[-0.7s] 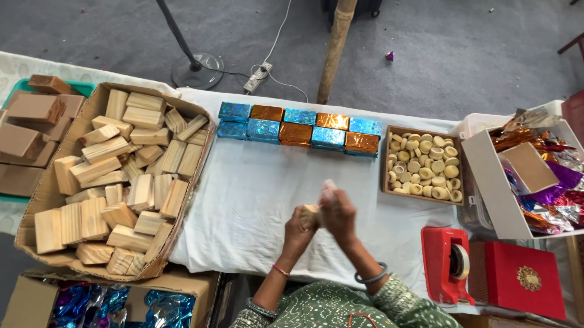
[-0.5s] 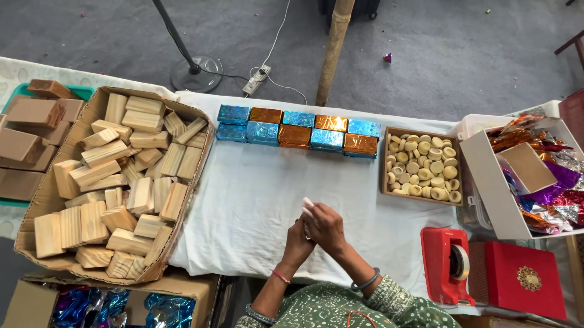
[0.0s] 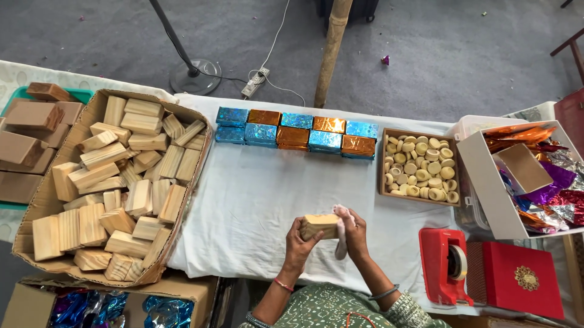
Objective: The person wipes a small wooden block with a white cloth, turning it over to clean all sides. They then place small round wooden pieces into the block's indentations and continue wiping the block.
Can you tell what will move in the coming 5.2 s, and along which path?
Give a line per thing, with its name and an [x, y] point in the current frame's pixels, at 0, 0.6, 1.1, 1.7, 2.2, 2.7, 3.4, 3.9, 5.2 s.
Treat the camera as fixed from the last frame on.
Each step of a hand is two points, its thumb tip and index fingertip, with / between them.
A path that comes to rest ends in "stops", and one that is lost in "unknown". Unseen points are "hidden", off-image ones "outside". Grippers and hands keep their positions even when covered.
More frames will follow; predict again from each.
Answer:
small wooden block: [319, 227] [318, 223] [319, 205] [326, 227] [319, 221] [316, 204] [305, 209] stops
white wiping cloth: [342, 224] [336, 207] [328, 221] [346, 203] [336, 201] [329, 222] [317, 196] [331, 196] [315, 196]
left hand: [323, 232]/[314, 220] [311, 216]/[315, 213] [312, 214]/[307, 204] [314, 215]/[320, 219] [306, 213]/[313, 219] [306, 198]/[307, 199] [302, 218]/[294, 200] stops
right hand: [338, 210]/[333, 213] [335, 200]/[330, 200] [324, 216]/[327, 206] [341, 199]/[338, 199] [334, 209]/[339, 199] [331, 237]/[330, 220] [319, 212]/[311, 200] [333, 213]/[323, 200] [317, 218]/[312, 197]

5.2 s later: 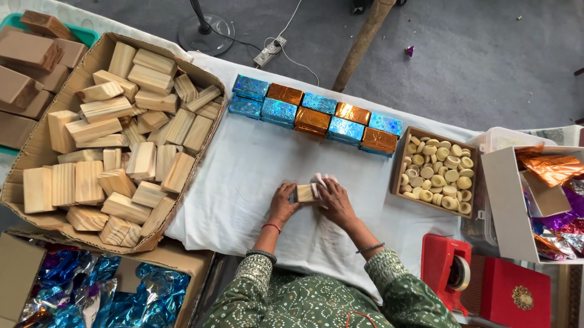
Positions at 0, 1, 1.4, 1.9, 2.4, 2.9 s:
small wooden block: [308, 193] [313, 230] [310, 221] [306, 195] [321, 209] [318, 189]
white wiping cloth: [319, 183] [323, 203] [322, 197] [324, 209] [342, 190] [324, 205]
left hand: [302, 205]/[296, 185] [315, 211]/[317, 212] [310, 204]/[305, 200] [298, 195]/[289, 189] [315, 198]/[319, 203] [306, 189]/[308, 187]
right hand: [318, 206]/[317, 184] [321, 202]/[321, 194] [316, 198]/[316, 193] [314, 215]/[323, 199] [334, 195]/[330, 191] [320, 208]/[329, 196]

